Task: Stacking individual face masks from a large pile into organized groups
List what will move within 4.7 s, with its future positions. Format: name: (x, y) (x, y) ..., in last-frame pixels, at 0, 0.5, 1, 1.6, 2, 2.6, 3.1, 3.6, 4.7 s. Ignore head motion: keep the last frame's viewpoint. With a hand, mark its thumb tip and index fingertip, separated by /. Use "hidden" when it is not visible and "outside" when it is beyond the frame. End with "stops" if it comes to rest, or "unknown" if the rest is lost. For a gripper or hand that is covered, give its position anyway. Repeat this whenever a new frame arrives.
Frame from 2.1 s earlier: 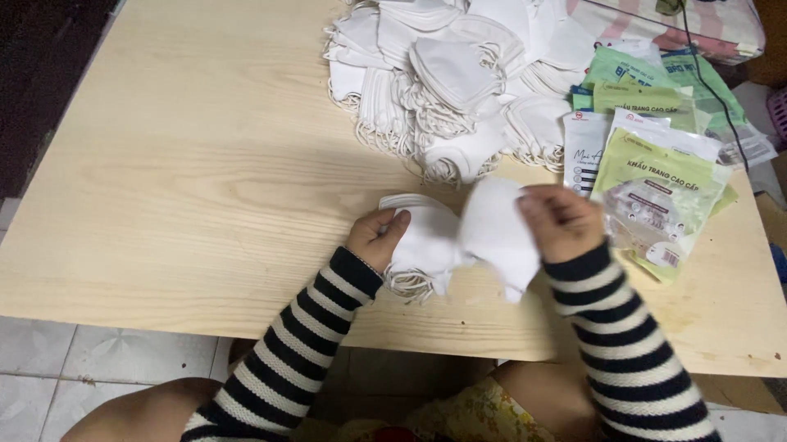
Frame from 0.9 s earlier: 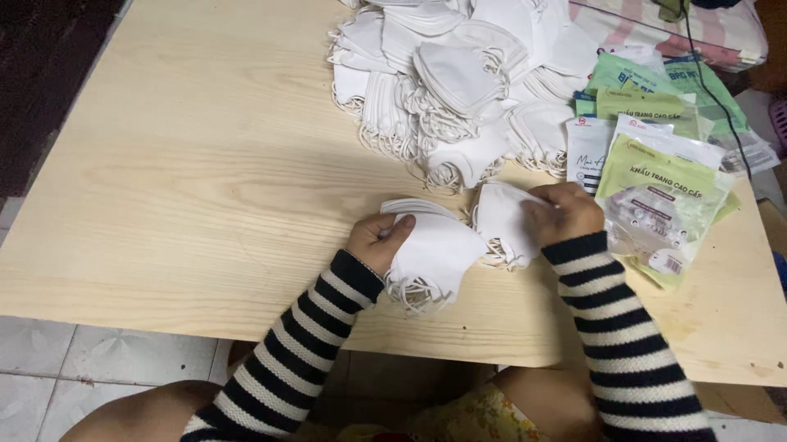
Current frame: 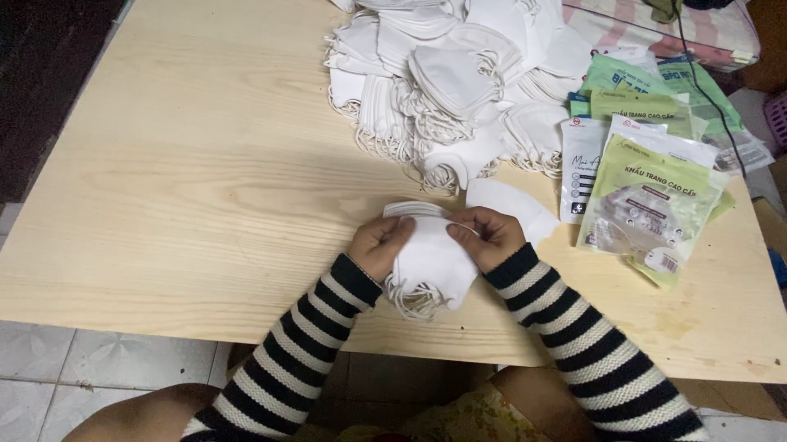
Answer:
white face mask: (513, 205) (499, 210) (504, 225) (542, 209) (511, 218) (468, 236) (439, 255) stops
left hand: (412, 215)/(416, 231) (412, 218)/(413, 219) (409, 219)/(410, 224) (406, 217)/(404, 234) (409, 212)/(408, 211) (402, 217)/(407, 224) (412, 223)/(412, 225) (410, 230)/(410, 199) (416, 229)/(415, 222)
right hand: (451, 228)/(452, 218) (504, 216)/(529, 182) (510, 220)/(525, 201) (569, 198)/(577, 177) (531, 205)/(539, 194) (500, 214)/(495, 206) (464, 226)/(461, 223) (512, 219)/(531, 183) (499, 226)/(522, 187)

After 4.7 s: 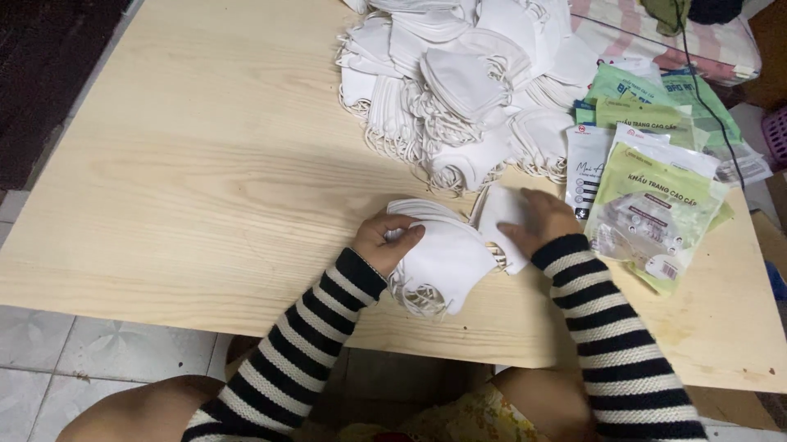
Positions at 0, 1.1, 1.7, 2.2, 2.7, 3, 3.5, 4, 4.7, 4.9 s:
white face mask: (504, 223) (509, 266) (443, 261) (440, 247) (439, 242) hidden hidden hidden hidden hidden
white face mask: hidden (518, 210) (518, 210) (509, 218) (531, 204) (471, 249) (450, 252) stops
white face mask: hidden hidden hidden hidden hidden (520, 201) (520, 201) (504, 219) (528, 206) (532, 230)
left hand: (421, 229)/(420, 222) (421, 222)/(419, 218) (428, 234)/(427, 226) (412, 220)/(414, 212) (410, 213)/(417, 199) (408, 208)/(418, 200) (418, 220)/(429, 210) stops
right hand: (502, 229)/(526, 191) (501, 256)/(492, 222) (438, 252)/(450, 227) (510, 221)/(534, 189) (568, 184)/(576, 180) (469, 224)/(476, 213) (457, 223)/(459, 216) (504, 222)/(524, 190) (560, 193)/(562, 185) (553, 205)/(567, 188)

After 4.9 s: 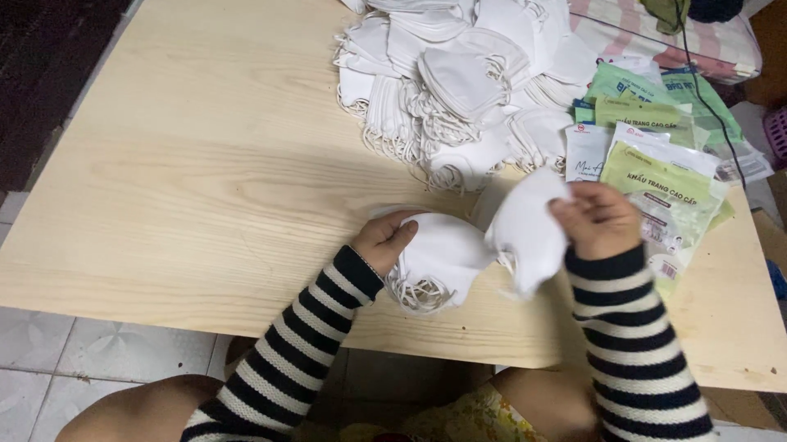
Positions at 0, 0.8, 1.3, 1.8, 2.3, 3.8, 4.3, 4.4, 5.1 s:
stack of white face masks: (437, 258) (438, 260) (436, 261) (420, 261) (425, 265) (433, 267) (430, 272) (431, 271) (438, 261)
white face mask: (529, 230) (447, 259) (444, 259) hidden hidden hidden hidden hidden hidden
white face mask: hidden (498, 215) (520, 215) (476, 258) (447, 253) (447, 261) hidden hidden hidden
white face mask: hidden hidden hidden (497, 196) (497, 196) (504, 218) (460, 261) (447, 263) (372, 196)
left hand: (414, 217)/(427, 209) (420, 223)/(429, 209) (419, 220)/(429, 204) (417, 218)/(430, 205) (423, 217)/(432, 208) (419, 229)/(418, 200) (422, 230)/(423, 236) (434, 233)/(434, 237) (333, 171)/(340, 169)
right hand: (552, 205)/(566, 187) (504, 214)/(519, 188) (537, 205)/(552, 190) (497, 238)/(501, 213) (460, 231)/(468, 219) (523, 212)/(533, 201) (466, 240)/(473, 223) (455, 240)/(459, 225) (423, 261)/(433, 206)

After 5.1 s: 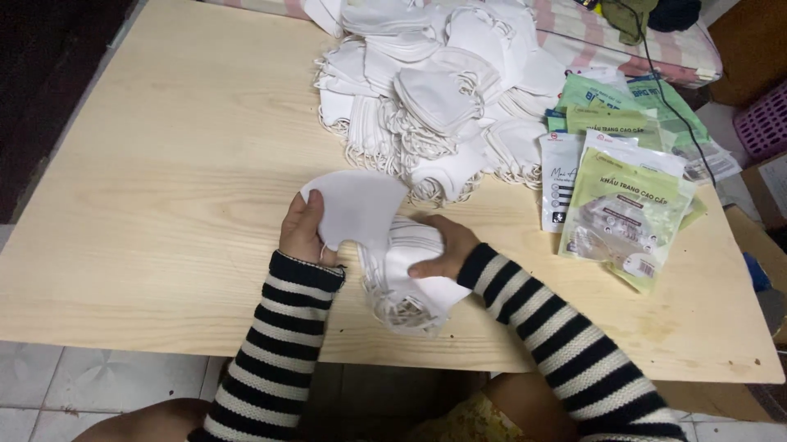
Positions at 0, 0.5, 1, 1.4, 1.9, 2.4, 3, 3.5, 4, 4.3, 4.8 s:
stack of white face masks: (416, 270) (446, 197) (445, 187) stops
white face mask: (354, 211) (399, 241) (398, 245) (395, 247) hidden hidden hidden hidden hidden hidden hidden
white face mask: (424, 264) (457, 209) (459, 217) (447, 260) (431, 266) (423, 264) (419, 257) (395, 242) hidden hidden hidden
white face mask: hidden hidden hidden (471, 202) (471, 202) (471, 202) (457, 219) (458, 257) (424, 262) (420, 261) (415, 255)
white face mask: hidden hidden hidden hidden hidden hidden hidden (467, 199) (467, 199) (467, 199) (463, 215)
small stack of white face masks: hidden hidden hidden hidden (413, 266) (418, 266) (416, 259) (394, 247) (412, 263) stops
left hand: (315, 189)/(322, 187) (367, 214)/(373, 204) (372, 222)/(383, 216) (382, 223)/(395, 219) (396, 237)/(415, 238) (402, 233)/(418, 238) (391, 229)/(404, 227) (369, 217)/(378, 210) (393, 228)/(408, 233) (398, 227)/(412, 231) (393, 225)/(407, 224)
right hand: (407, 272)/(416, 218) (458, 214)/(473, 176) (468, 210)/(472, 199) (445, 243)/(452, 237) (432, 245)/(438, 240) (423, 245)/(430, 238) (470, 211)/(482, 205) (464, 225)/(466, 213) (434, 235)/(437, 226) (430, 221)/(428, 218) (469, 216)/(477, 206)

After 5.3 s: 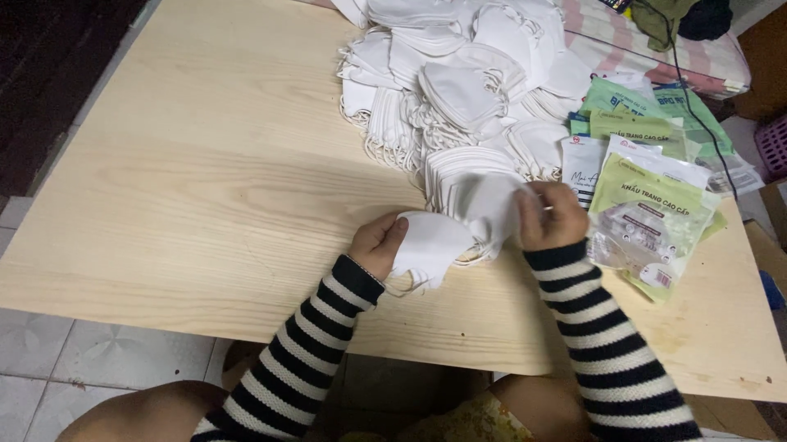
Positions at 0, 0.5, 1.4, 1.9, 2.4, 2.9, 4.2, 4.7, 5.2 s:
white face mask: (494, 209) (447, 258) (438, 257) hidden hidden hidden hidden hidden hidden
white face mask: hidden (491, 201) (481, 215) (472, 249) (436, 257) (435, 255) hidden hidden hidden
white face mask: hidden hidden hidden (489, 200) (489, 200) (477, 218) (435, 255) (432, 253) (426, 249)
white face mask: hidden hidden hidden hidden hidden hidden (490, 198) (486, 208) (520, 191)
left hand: (406, 216)/(419, 218) (412, 216)/(425, 223) (420, 228)/(427, 225) (410, 217)/(420, 211) (417, 229)/(426, 224) (414, 228)/(421, 218) (413, 227)/(420, 216) stops
right hand: (525, 191)/(528, 189) (452, 236)/(457, 231) (489, 216)/(509, 207) (471, 241)/(480, 229) (448, 237)/(453, 233) (491, 210)/(505, 205) (449, 231)/(459, 233) (496, 217)/(522, 187) (560, 184)/(568, 185)

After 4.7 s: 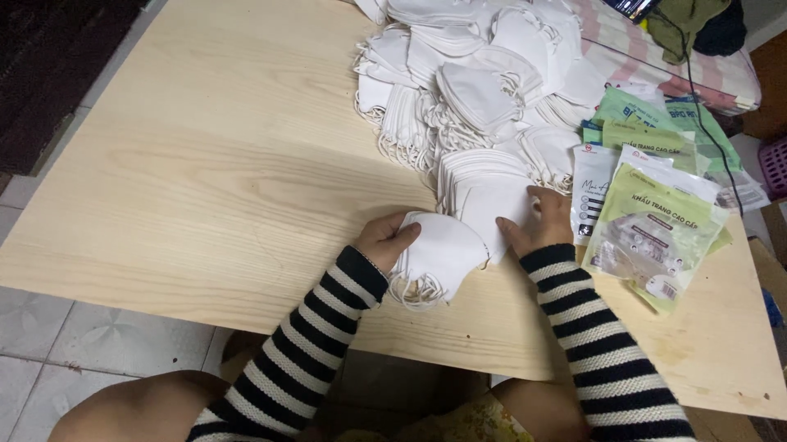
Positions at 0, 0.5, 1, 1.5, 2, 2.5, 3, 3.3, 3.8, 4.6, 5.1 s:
white face mask: (494, 211) (530, 196) (445, 250) (447, 250) (441, 245) hidden hidden hidden hidden hidden hidden
white face mask: hidden hidden (495, 195) (487, 205) (517, 197) (444, 248) (442, 249) (443, 250) (441, 250) hidden hidden
white face mask: hidden hidden hidden hidden hidden (489, 198) (489, 198) (485, 211) (494, 210) (456, 242) (450, 244)
left hand: (424, 225)/(429, 216) (420, 222)/(420, 211) (420, 221)/(424, 209) (418, 225)/(422, 214) (415, 221)/(419, 211) (418, 223)/(423, 212) (418, 224)/(421, 214) (418, 225)/(421, 215) (417, 225)/(418, 212) (413, 221)/(416, 205) (416, 217)/(423, 217)
right hand: (504, 221)/(532, 192) (572, 191)/(579, 193) (466, 231)/(473, 231) (498, 205)/(518, 179) (560, 187)/(573, 189) (468, 229)/(476, 228) (497, 209)/(522, 175) (508, 209)/(521, 196) (527, 205)/(534, 201) (488, 235)/(496, 229) (481, 235)/(487, 231)

